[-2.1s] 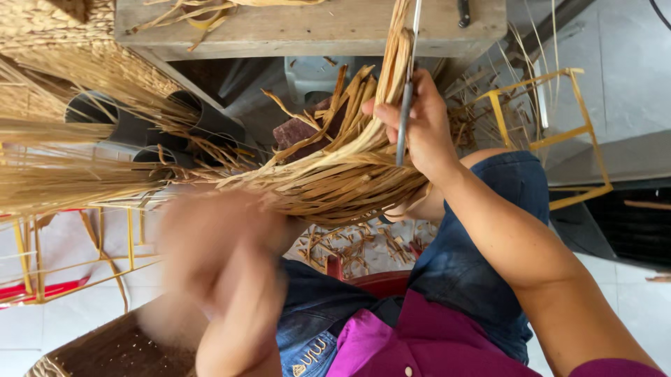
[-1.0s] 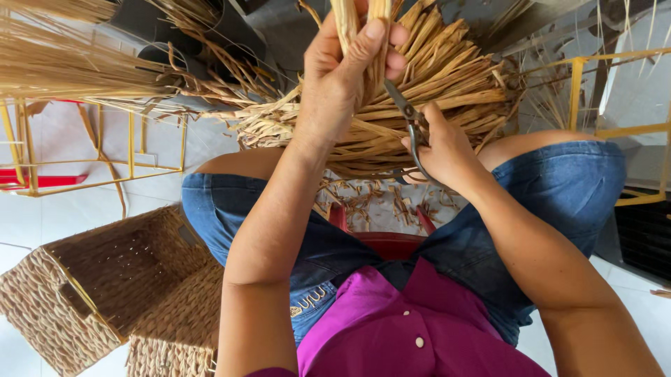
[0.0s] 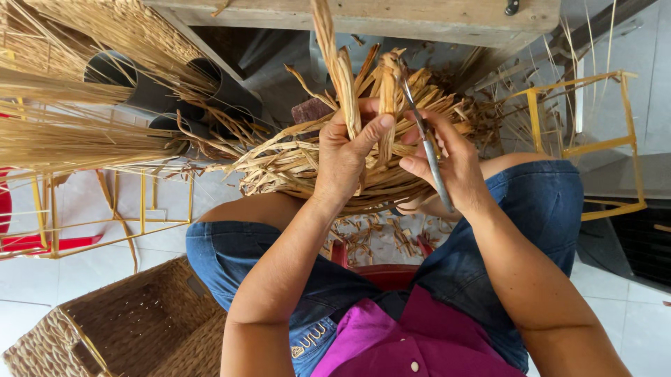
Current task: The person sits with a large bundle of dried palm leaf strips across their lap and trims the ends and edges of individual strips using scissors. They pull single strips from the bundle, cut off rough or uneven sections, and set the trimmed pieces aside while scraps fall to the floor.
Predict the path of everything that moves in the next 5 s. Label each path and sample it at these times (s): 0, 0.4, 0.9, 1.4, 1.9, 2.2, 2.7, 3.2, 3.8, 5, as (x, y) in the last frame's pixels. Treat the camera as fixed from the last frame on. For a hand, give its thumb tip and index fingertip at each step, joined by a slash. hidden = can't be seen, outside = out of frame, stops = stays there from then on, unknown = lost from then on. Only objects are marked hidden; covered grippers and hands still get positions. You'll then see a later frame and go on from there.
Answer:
large metal scissors with grey handle: (423, 128) (423, 127) (428, 138) (427, 132) (458, 109) (487, 118) (489, 98) (441, 121) (415, 133) (500, 100)
small bunch of long dried palm strips: (367, 117) (372, 122) (375, 122) (380, 122) (395, 120) (401, 116) (410, 124) (376, 123) (372, 125) (411, 140)
left hand: (385, 121)/(384, 104) (395, 130)/(396, 115) (389, 125)/(394, 115) (398, 129)/(402, 122) (412, 134)/(410, 111) (415, 136)/(413, 115) (425, 146)/(422, 123) (398, 128)/(396, 123) (398, 126)/(398, 121) (430, 162)/(413, 130)
right hand: (402, 162)/(413, 115) (406, 164)/(408, 130) (411, 168)/(406, 123) (411, 162)/(410, 133) (412, 141)/(432, 112) (432, 132)/(460, 103) (441, 129)/(460, 102) (408, 148)/(433, 104) (390, 159)/(411, 121) (450, 129)/(468, 100)

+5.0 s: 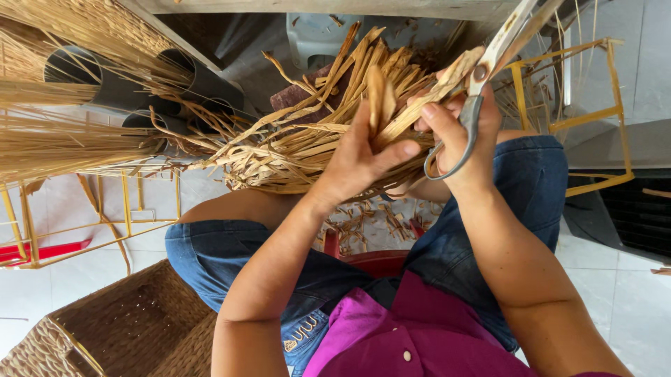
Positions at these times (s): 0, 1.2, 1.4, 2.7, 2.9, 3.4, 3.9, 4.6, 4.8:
large metal scissors with grey handle: (479, 75) (395, 120) (394, 120) (536, 128) (580, 189) (495, 207) (520, 174) (421, 132) (424, 134)
small bunch of long dried palm strips: (388, 124) (343, 114) (342, 114) (407, 117) (402, 128) (337, 178) (297, 97) (348, 88) (360, 84)
left hand: (410, 146)/(391, 113) (366, 111)/(363, 93) (365, 111)/(363, 93) (444, 165)/(461, 145) (350, 97)/(378, 76) (216, 74)/(235, 43) (290, 92)/(323, 72) (349, 104)/(345, 64) (358, 107)/(353, 65)
right hand: (427, 110)/(446, 77) (368, 151)/(386, 102) (369, 150)/(386, 103) (529, 93)/(543, 62) (570, 149)/(580, 123) (468, 237)/(471, 212) (474, 182)/(507, 131) (408, 175)/(413, 123) (409, 171)/(420, 120)

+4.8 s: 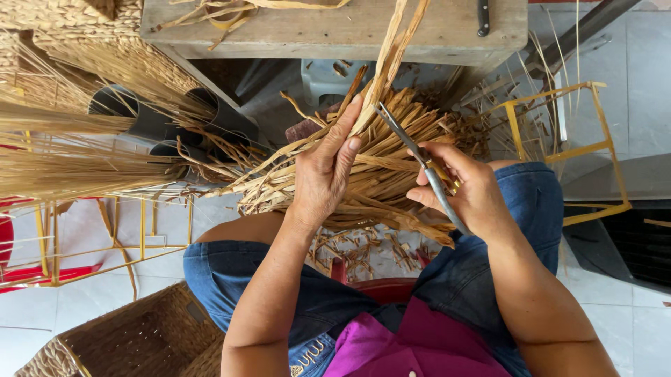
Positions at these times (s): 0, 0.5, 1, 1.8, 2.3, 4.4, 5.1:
large metal scissors with grey handle: (423, 162) (442, 148) (540, 131) (484, 137) (485, 135) (429, 74) (427, 90)
small bunch of long dried palm strips: (362, 117) (368, 137) (313, 117) (298, 111) (303, 111) hidden hidden
left hand: (360, 137)/(356, 101) (371, 147)/(372, 114) (312, 124)/(328, 107) (287, 123)/(309, 94) (293, 124)/(315, 97) (323, 135)/(324, 122) (389, 163)/(387, 156)
right hand: (409, 196)/(418, 149) (424, 180)/(443, 134) (500, 159)/(505, 129) (458, 158)/(464, 126) (461, 156)/(467, 125) (416, 57)/(417, 41) (404, 113)/(415, 98)

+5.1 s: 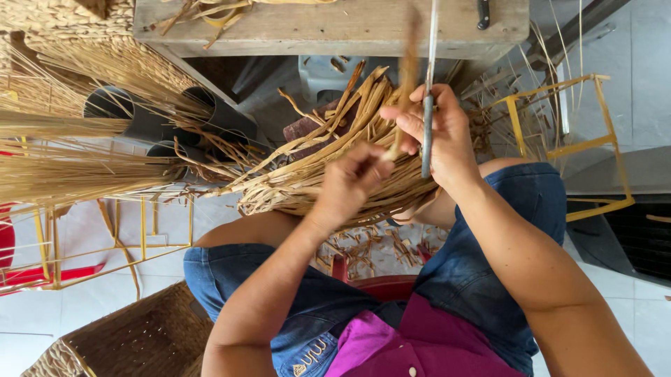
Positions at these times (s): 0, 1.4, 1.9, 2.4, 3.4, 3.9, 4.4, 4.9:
large metal scissors with grey handle: (429, 92) (441, 112) (451, 100) (432, 113) (385, 155) (450, 91) (443, 88) (471, 89)
small bunch of dried palm strips with pointed tips: (394, 147) (388, 183) (390, 174) (384, 156) (363, 147) (298, 135) (315, 154) (388, 163)
left hand: (390, 166)/(388, 158) (388, 164)/(389, 148) (385, 161)/(392, 152) (382, 156)/(384, 147) (363, 147)/(358, 143) (311, 94)/(313, 97) (330, 117)/(323, 116) (393, 176)/(399, 166)
right hand: (405, 115)/(416, 100) (400, 147)/(414, 111) (409, 137)/(424, 106) (398, 145)/(404, 106) (369, 184)/(373, 153) (435, 114)/(423, 110) (424, 112)/(417, 104) (425, 118)/(439, 95)

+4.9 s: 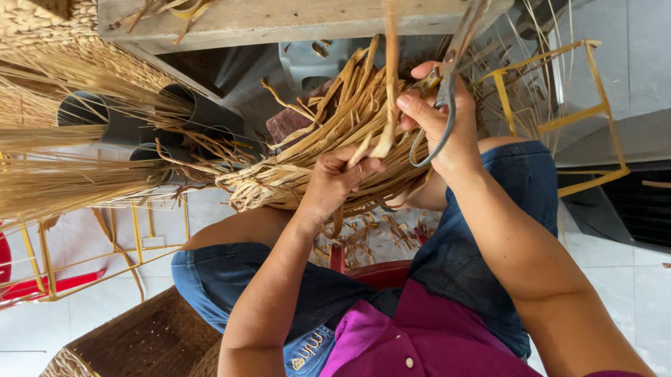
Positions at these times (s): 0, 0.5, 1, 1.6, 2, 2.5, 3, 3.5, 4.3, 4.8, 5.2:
large metal scissors with grey handle: (450, 65) (392, 125) (372, 133) (364, 136) (367, 135) (434, 67) (455, 50) (458, 58) (390, 107) (359, 131) (365, 130)
small bunch of dried palm strips with pointed tips: (369, 150) (336, 137) (325, 143) (330, 144) (328, 144) (158, 124) (302, 113) (329, 116) (327, 133) (308, 133) (319, 134)
left hand: (376, 163)/(382, 151) (354, 133)/(334, 123) (329, 133)/(328, 118) (342, 137)/(342, 126) (342, 135)/(340, 124) (156, 84)/(139, 72) (330, 93)/(315, 87) (349, 126)/(338, 118) (331, 126)/(334, 123) (322, 123)/(323, 118) (337, 130)/(335, 112)
right hand: (403, 99)/(417, 74) (359, 150)/(370, 121) (352, 169)/(354, 124) (348, 171)/(352, 120) (348, 164)/(360, 136) (419, 89)/(410, 89) (430, 81)/(423, 65) (414, 93)/(426, 60) (356, 145)/(368, 104) (340, 168)/(357, 117) (348, 157)/(364, 125)

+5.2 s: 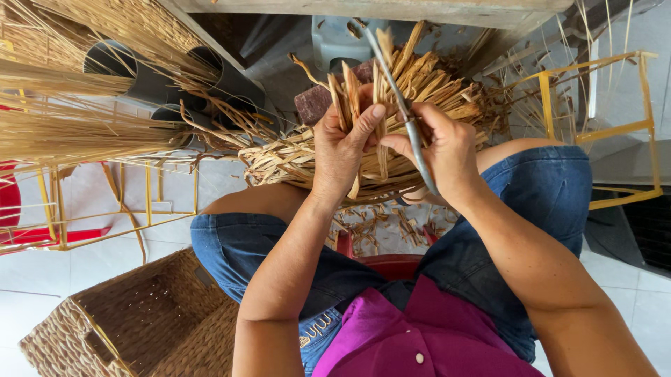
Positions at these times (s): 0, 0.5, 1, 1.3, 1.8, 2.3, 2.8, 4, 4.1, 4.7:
large metal scissors with grey handle: (406, 115) (505, 62) (520, 42) (532, 50) (508, 52) (436, 95) (403, 116) (505, 63) (508, 63) (522, 50)
small bunch of dried palm strips with pointed tips: (356, 113) (206, 82) (347, 95) (362, 82) (394, 122) (361, 112) (354, 109) (327, 101) (340, 106) (348, 99)
left hand: (377, 111)/(376, 93) (230, 49)/(218, 44) (372, 99)/(363, 94) (373, 85)/(359, 87) (402, 129)/(403, 111) (384, 113)/(380, 111) (376, 113)/(375, 101) (351, 88)/(338, 89) (362, 93)/(353, 96) (361, 100)/(352, 90)
right hand: (384, 141)/(405, 109) (481, 80)/(475, 74) (497, 66)/(484, 62) (486, 70)/(502, 44) (450, 100)/(468, 60) (403, 138)/(420, 85) (388, 166)/(404, 102) (482, 89)/(471, 80) (484, 88)/(474, 80) (487, 78)/(483, 69)

